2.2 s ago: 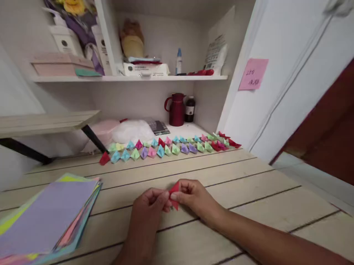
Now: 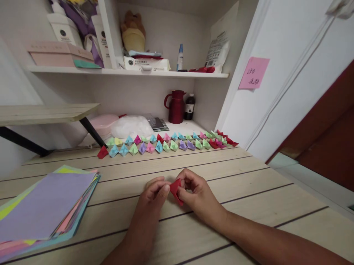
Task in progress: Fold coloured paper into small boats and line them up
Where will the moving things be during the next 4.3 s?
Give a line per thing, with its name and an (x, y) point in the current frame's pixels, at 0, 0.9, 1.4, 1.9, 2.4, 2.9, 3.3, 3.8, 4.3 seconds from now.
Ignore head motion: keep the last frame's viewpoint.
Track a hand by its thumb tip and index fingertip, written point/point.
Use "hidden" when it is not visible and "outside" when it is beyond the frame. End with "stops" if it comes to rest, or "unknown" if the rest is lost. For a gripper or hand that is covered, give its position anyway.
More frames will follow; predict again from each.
red origami paper boat: (176, 191) (169, 196) (157, 184) (165, 190) (164, 188) (165, 188) (165, 185) (167, 183) (165, 186)
left hand: (171, 187)/(171, 187) (171, 189)/(177, 191) (154, 179)/(160, 180) (164, 184)/(170, 189) (162, 183)/(165, 197) (167, 189)/(169, 195) (168, 185)/(170, 189) (167, 185)/(166, 185) (164, 187)/(164, 186)
right hand: (176, 190)/(179, 190) (178, 193)/(167, 192) (176, 179)/(169, 190) (164, 199)/(171, 201) (165, 194)/(170, 203) (165, 195)/(172, 205) (167, 192)/(172, 200) (168, 190)/(175, 197) (168, 199)/(167, 178)

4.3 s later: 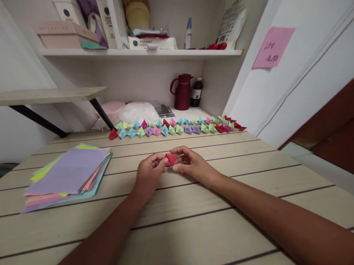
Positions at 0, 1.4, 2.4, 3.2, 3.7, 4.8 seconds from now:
red origami paper boat: (170, 159) (175, 164) (174, 162) (180, 151) (179, 149) (172, 156)
left hand: (170, 159)/(169, 159) (175, 165)/(174, 166) (170, 161)/(170, 163) (166, 154)/(167, 156) (169, 157)/(173, 154) (168, 153)/(162, 169)
right hand: (173, 169)/(172, 153) (177, 170)/(174, 163) (176, 168)/(173, 156) (183, 149)/(184, 154) (184, 148)/(184, 152) (178, 155)/(174, 157)

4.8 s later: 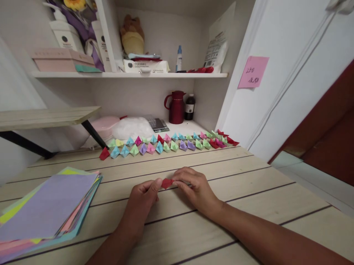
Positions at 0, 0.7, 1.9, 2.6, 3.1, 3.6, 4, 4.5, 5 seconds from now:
red origami paper boat: (166, 183) (161, 182) (165, 184) (165, 184) (165, 184) (165, 185) (156, 179) (171, 186) (174, 181)
left hand: (163, 180)/(157, 198) (159, 178)/(161, 187) (161, 181)/(162, 193) (162, 181)/(158, 199) (161, 182)/(158, 199) (164, 182)/(161, 198) (154, 176)/(150, 191) (165, 185)/(165, 198) (162, 188)/(158, 177)
right hand: (174, 182)/(169, 185) (168, 194)/(170, 166) (171, 189)/(170, 181) (172, 187)/(172, 180) (173, 185)/(171, 179) (176, 179)/(177, 184) (175, 185)/(176, 160) (169, 195)/(167, 180) (173, 188)/(171, 177)

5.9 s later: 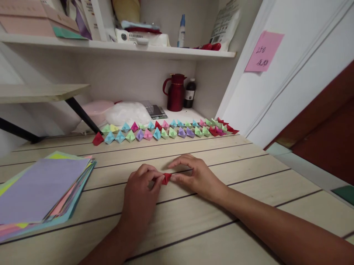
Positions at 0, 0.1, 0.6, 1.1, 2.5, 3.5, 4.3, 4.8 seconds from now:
left hand: (160, 176)/(164, 181) (162, 178)/(166, 183) (164, 178)/(168, 186) (163, 177)/(167, 181) (160, 179)/(164, 185) (159, 175)/(161, 171) (157, 181)/(168, 178) (161, 189)/(169, 180)
right hand: (170, 178)/(168, 170) (169, 179)/(168, 174) (171, 176)/(169, 181) (171, 175)/(173, 177) (175, 180)/(166, 169) (173, 176)/(167, 173) (174, 178)/(171, 178) (178, 179)/(175, 179)

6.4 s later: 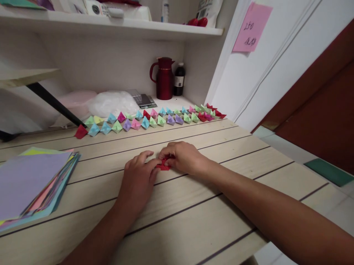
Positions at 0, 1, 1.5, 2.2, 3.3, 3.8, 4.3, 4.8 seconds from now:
red origami paper boat: (164, 164) (164, 165) (162, 165) (156, 159) (155, 162) (151, 154) (153, 155) (144, 150)
left hand: (155, 168)/(162, 164) (158, 172)/(159, 173) (159, 171)/(162, 168) (152, 162)/(149, 167) (158, 162)/(152, 153) (149, 156)/(149, 164) (152, 159)/(150, 165) (144, 154)/(144, 159)
right hand: (168, 162)/(161, 162) (168, 165)/(165, 165) (165, 165)/(165, 164) (156, 160)/(159, 160) (164, 161)/(155, 154) (162, 140)/(159, 143) (155, 149)/(157, 159) (142, 173)/(145, 168)

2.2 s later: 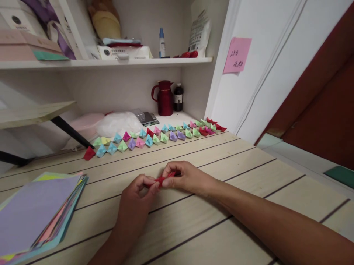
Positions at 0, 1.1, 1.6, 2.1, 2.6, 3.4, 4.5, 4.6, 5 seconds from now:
red origami paper boat: (162, 180) (161, 182) (157, 175) (159, 177) (150, 171) (162, 181) (164, 180) (166, 180) (181, 183)
left hand: (158, 183)/(156, 189) (164, 183)/(158, 173) (155, 178)/(155, 186) (158, 180)/(157, 187) (150, 176)/(151, 180) (159, 185)/(160, 189) (157, 187)/(164, 176) (154, 186)/(161, 180) (161, 193)/(168, 187)
right hand: (162, 182)/(165, 181) (170, 181)/(161, 175) (167, 161)/(164, 163) (161, 171)/(163, 180) (149, 196)/(151, 190) (172, 182)/(172, 171) (177, 173)/(174, 177) (178, 173)/(174, 178) (183, 171)/(180, 180)

